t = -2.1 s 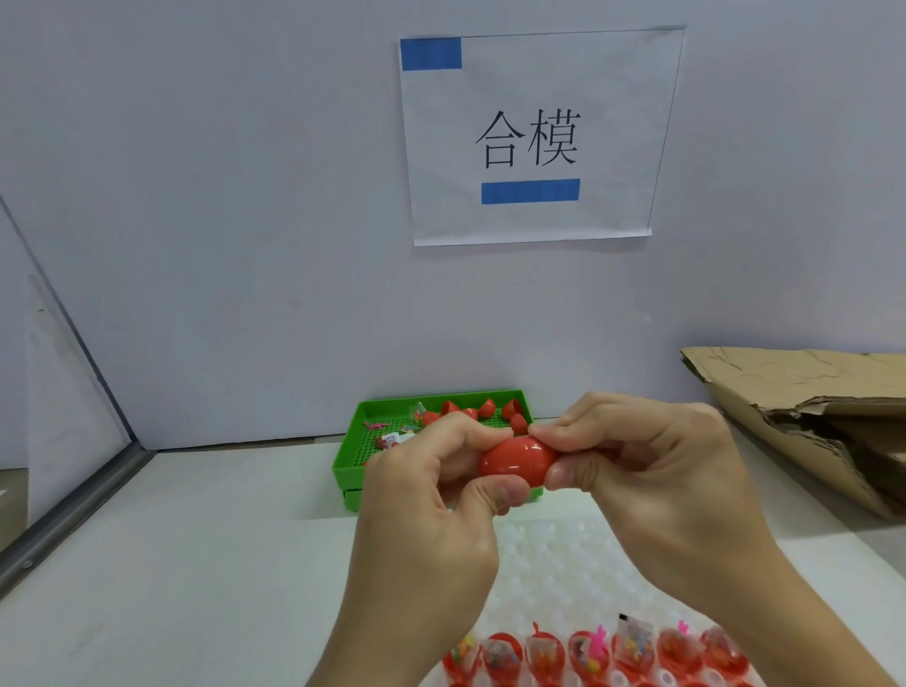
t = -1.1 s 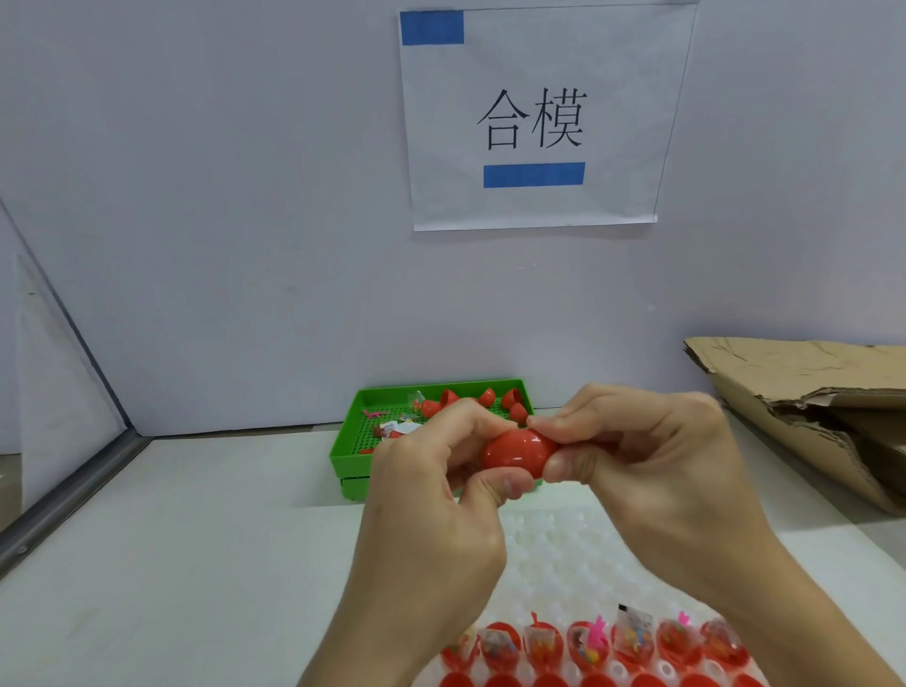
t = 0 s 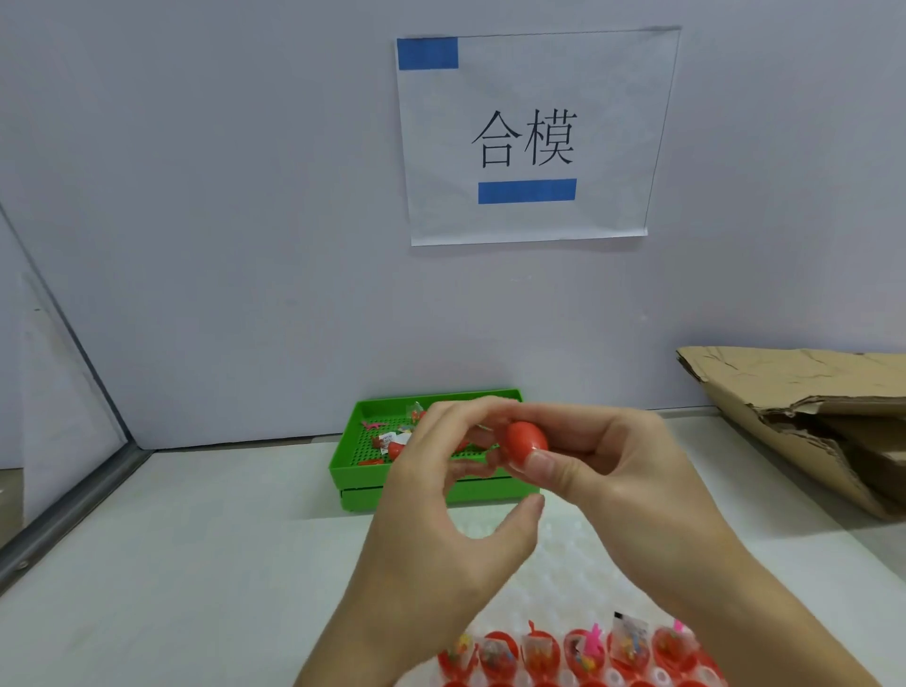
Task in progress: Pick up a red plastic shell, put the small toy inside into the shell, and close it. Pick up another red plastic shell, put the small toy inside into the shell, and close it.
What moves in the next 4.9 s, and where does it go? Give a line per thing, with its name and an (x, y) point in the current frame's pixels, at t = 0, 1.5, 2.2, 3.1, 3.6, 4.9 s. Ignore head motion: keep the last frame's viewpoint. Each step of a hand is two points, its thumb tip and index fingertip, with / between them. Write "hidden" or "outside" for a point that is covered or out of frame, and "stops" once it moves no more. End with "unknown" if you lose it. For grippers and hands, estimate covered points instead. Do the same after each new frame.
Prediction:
red plastic egg shell: (522, 443) (468, 435) (513, 448) (709, 346) (837, 356) hidden
left hand: (547, 493)/(533, 410) (461, 423)/(491, 421) (527, 460)/(529, 416) (514, 474)/(488, 388) (467, 456)/(482, 453) (449, 564)/(454, 572)
right hand: (516, 459)/(492, 415) (490, 462)/(485, 418) (527, 434)/(488, 440) (697, 355)/(672, 357) (633, 407)/(607, 419) (451, 659)/(452, 657)

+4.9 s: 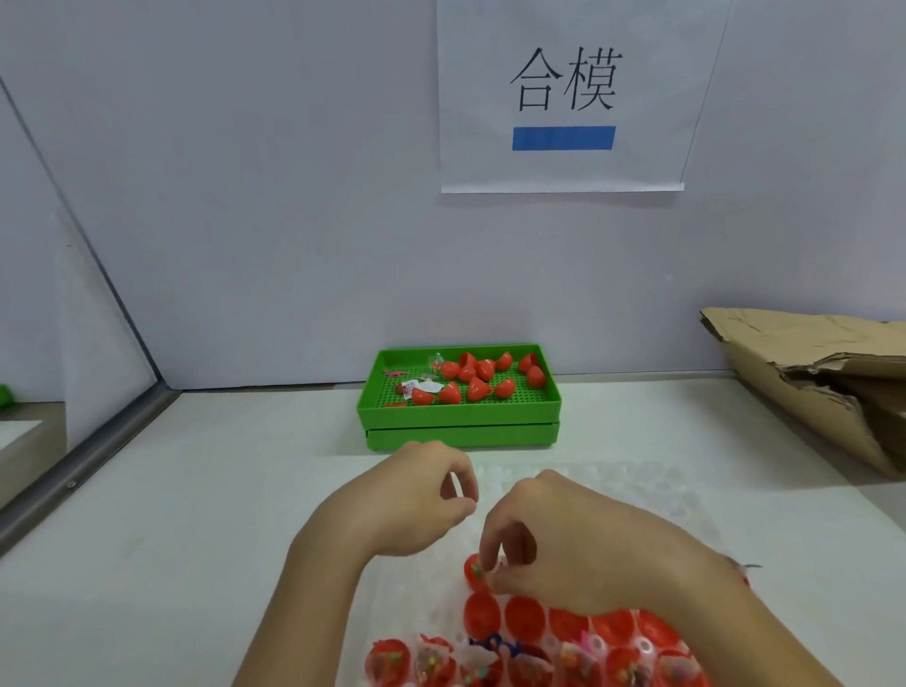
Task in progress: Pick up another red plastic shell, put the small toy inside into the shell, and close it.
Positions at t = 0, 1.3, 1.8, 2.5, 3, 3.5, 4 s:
red plastic egg shell with yellow toy: (480, 593) (480, 593) (484, 593) (519, 517) (538, 465) (540, 436) (541, 416)
left hand: (476, 493)/(481, 501) (478, 474)/(486, 489) (479, 480)/(487, 491) (467, 484)/(502, 448) (534, 476)/(539, 424) (553, 463)/(538, 406) (555, 444)/(533, 406)
right hand: (480, 571)/(480, 571) (477, 564)/(480, 566) (478, 584)/(472, 578) (513, 507)/(497, 510) (547, 446)/(524, 455) (554, 444)/(540, 414) (549, 436)/(550, 406)

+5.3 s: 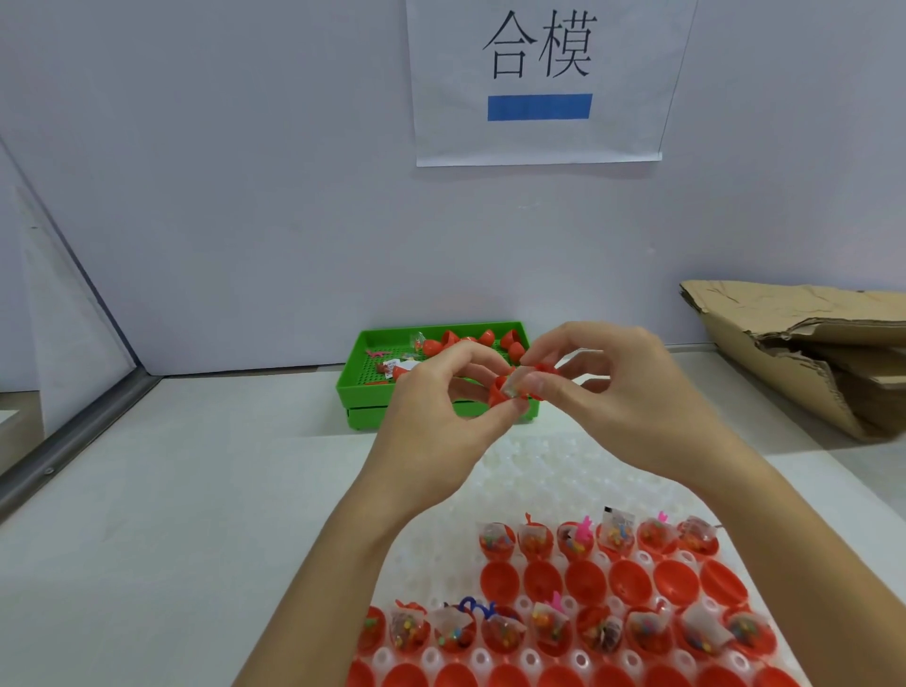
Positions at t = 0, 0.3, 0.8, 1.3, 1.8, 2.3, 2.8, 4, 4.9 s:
red plastic egg shell with yellow toy: (518, 384) (524, 377) (529, 397) (535, 402) (539, 392) (525, 381) (533, 387) (524, 379) (523, 371)
left hand: (529, 395)/(519, 378) (526, 391)/(521, 381) (537, 401)/(529, 383) (542, 407)/(535, 384) (538, 394)/(534, 384) (519, 370)/(525, 372) (527, 382)/(524, 368) (523, 376)/(520, 373) (508, 363)/(518, 359)
right hand: (515, 378)/(519, 375) (532, 373)/(533, 361) (526, 388)/(521, 387) (526, 389)/(511, 384) (539, 379)/(523, 386) (523, 364)/(528, 338) (521, 364)/(521, 371) (520, 374)/(514, 362) (533, 361)/(528, 364)

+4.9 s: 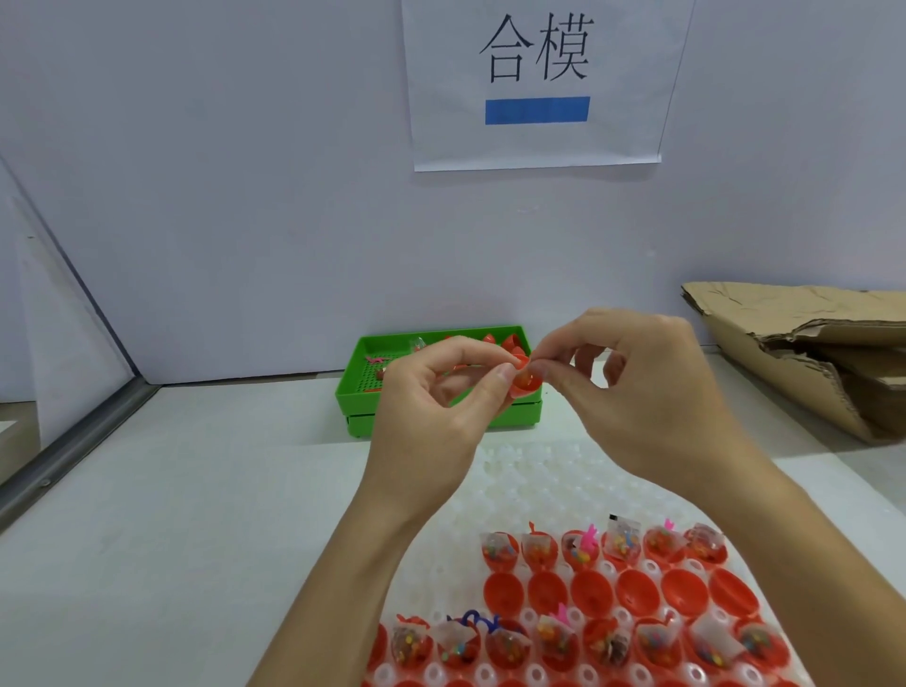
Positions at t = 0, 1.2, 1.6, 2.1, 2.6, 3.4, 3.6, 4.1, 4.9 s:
red plastic egg shell with yellow toy: (525, 378) (528, 353) (533, 368) (531, 363) (528, 364) (524, 370) (527, 366) (521, 362) (518, 363)
left hand: (509, 370)/(519, 365) (512, 364)/(500, 350) (529, 379)/(516, 368) (524, 370)/(511, 363) (514, 357)/(514, 355) (513, 369)/(521, 355) (509, 364)/(509, 333) (527, 380)/(529, 352) (535, 382)/(514, 334)
right hand: (535, 367)/(530, 370) (574, 345)/(535, 332) (542, 379)/(539, 346) (545, 368)/(538, 343) (543, 372)/(536, 345) (532, 381)/(527, 356) (540, 372)/(532, 349) (542, 368)/(533, 345) (536, 377)/(529, 353)

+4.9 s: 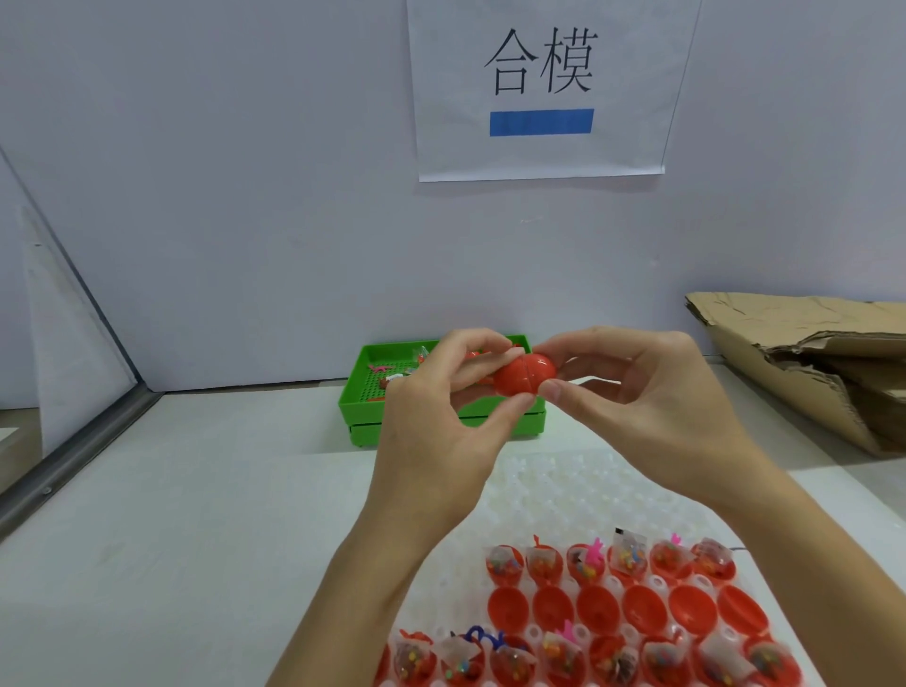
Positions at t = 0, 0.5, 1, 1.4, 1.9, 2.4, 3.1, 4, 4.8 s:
red plastic egg shell with yellow toy: (524, 375) (527, 380) (533, 393) (526, 387) (523, 379) (519, 367) (519, 394) (517, 363) (497, 379)
left hand: (541, 394)/(520, 347) (537, 400)/(527, 352) (496, 399)/(521, 359) (524, 396)/(528, 354) (510, 361)/(522, 359) (547, 380)/(528, 354) (508, 397)/(536, 368) (533, 377)/(526, 351) (537, 383)/(504, 357)
right hand: (542, 389)/(535, 364) (547, 395)/(535, 361) (546, 400)/(531, 375) (541, 387)/(526, 362) (530, 390)/(522, 365) (539, 362)/(517, 372) (523, 370)/(485, 376) (561, 316)/(496, 401) (512, 367)/(510, 369)

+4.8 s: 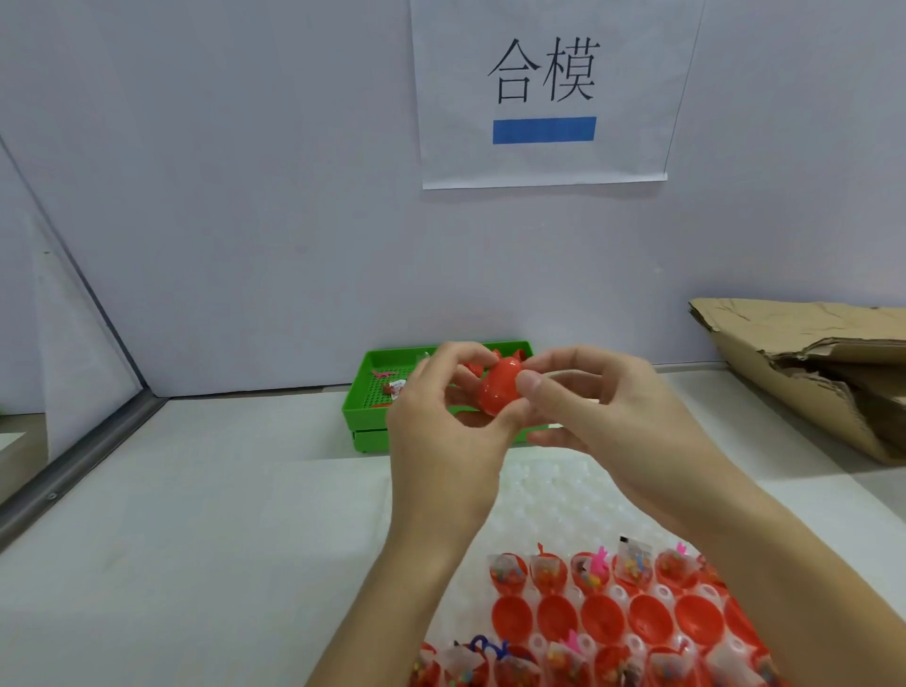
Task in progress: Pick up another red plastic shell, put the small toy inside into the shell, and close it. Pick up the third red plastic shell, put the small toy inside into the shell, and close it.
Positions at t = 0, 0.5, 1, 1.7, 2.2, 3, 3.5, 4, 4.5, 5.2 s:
red plastic egg shell with yellow toy: (501, 387) (524, 381) (500, 391) (750, 315) (814, 329) hidden hidden hidden hidden hidden
red plastic egg shell with gray toy packet: (510, 595) (510, 595) (510, 595) (510, 595) (510, 595) (510, 595) (510, 595) (509, 597) (546, 512) (535, 444)
left hand: (541, 391)/(507, 365) (558, 404)/(531, 341) (527, 411)/(503, 351) (545, 410)/(501, 333) (481, 416)/(490, 431) (490, 479)/(509, 494) (471, 527)/(499, 520) (481, 529)/(500, 515) (508, 510)/(535, 448) (535, 471)/(514, 432)
right hand: (516, 374)/(514, 377) (548, 367)/(519, 366) (493, 401)/(502, 390) (738, 321)/(719, 314) (640, 374)/(615, 389) (520, 522)/(513, 540) (494, 579)/(493, 531) (508, 595)/(503, 560) (553, 512)/(505, 482) (577, 411)/(547, 383)

